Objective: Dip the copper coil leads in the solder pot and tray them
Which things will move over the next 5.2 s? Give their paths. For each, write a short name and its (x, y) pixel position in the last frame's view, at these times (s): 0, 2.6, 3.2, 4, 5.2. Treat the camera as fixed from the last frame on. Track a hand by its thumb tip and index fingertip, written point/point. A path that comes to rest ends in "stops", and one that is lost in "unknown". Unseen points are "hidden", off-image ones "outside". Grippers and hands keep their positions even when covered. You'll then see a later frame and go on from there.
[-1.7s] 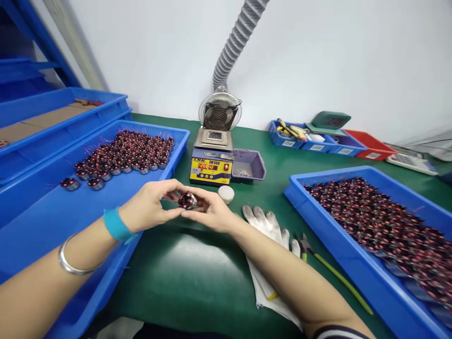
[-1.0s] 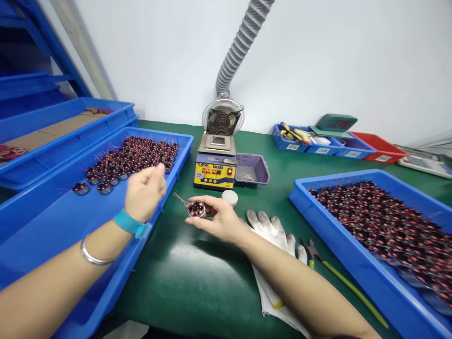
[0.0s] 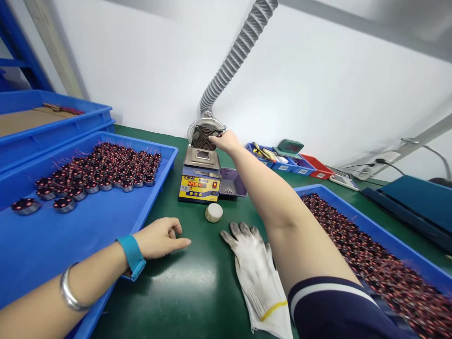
copper wound coil: (26, 206) hidden (17, 186) (188, 219) hidden

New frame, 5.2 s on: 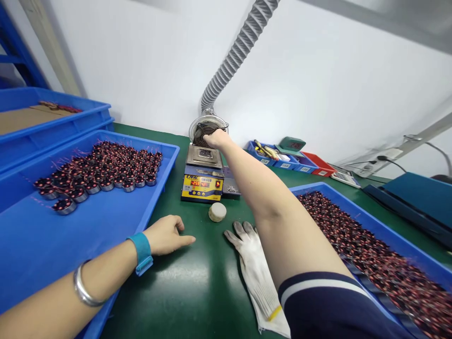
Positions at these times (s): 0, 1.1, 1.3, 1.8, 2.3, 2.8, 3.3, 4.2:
copper wound coil: hidden (306, 190) (408, 271) hidden hidden hidden hidden hidden
copper wound coil: (64, 206) hidden hidden hidden hidden (194, 220) (187, 227) (209, 188)
right hand: (204, 135)/(213, 135) (304, 183)/(296, 182) (409, 275)/(408, 267) outside (228, 266)/(228, 240) (190, 235)/(197, 215) (187, 241)/(195, 222) (206, 199)/(205, 183)

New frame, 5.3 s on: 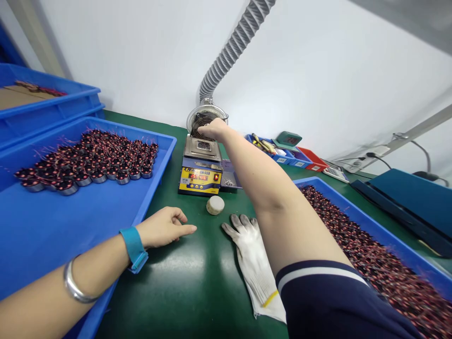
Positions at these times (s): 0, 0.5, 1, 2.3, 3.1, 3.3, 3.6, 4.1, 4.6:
copper wound coil: hidden hidden hidden hidden hidden hidden (15, 184) (51, 181) (203, 214)

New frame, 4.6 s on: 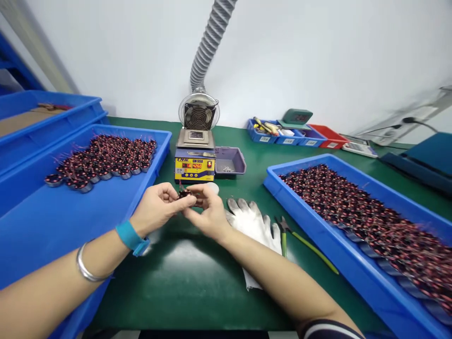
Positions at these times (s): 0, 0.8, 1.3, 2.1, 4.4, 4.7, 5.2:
copper wound coil: (184, 196) hidden hidden (209, 114) hidden hidden hidden
copper wound coil: hidden (74, 184) (74, 184) (74, 184) hidden hidden (157, 181)
left hand: (194, 197)/(178, 201) (192, 230)/(188, 218) (191, 231)/(186, 220) (190, 231)/(187, 220) (55, 192)/(33, 199) (94, 181)/(79, 191) (166, 174)/(158, 180)

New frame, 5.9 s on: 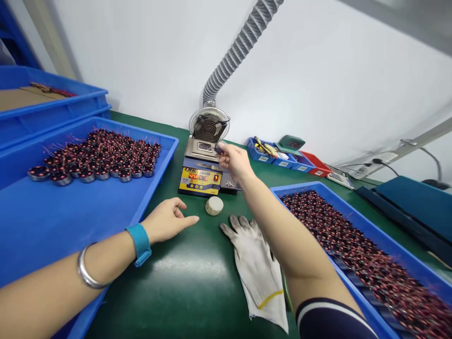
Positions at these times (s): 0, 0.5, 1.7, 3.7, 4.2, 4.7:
copper wound coil: (220, 149) (215, 129) (221, 132) hidden hidden hidden
right hand: (218, 142)/(219, 150) (209, 128)/(212, 134) (221, 121)/(222, 132) outside (170, 295)/(166, 290) (172, 265)/(173, 265)

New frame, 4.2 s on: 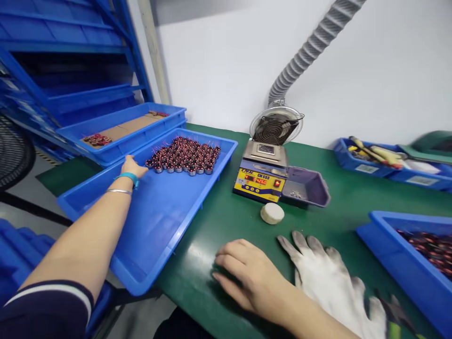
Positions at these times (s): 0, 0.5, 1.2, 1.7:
left hand: (149, 163)/(139, 157) (155, 156)/(152, 158) (254, 223)/(245, 211) (231, 171)/(223, 192)
right hand: (218, 270)/(216, 266) (222, 251)/(222, 252) (261, 223)/(256, 203) (249, 229)/(253, 208)

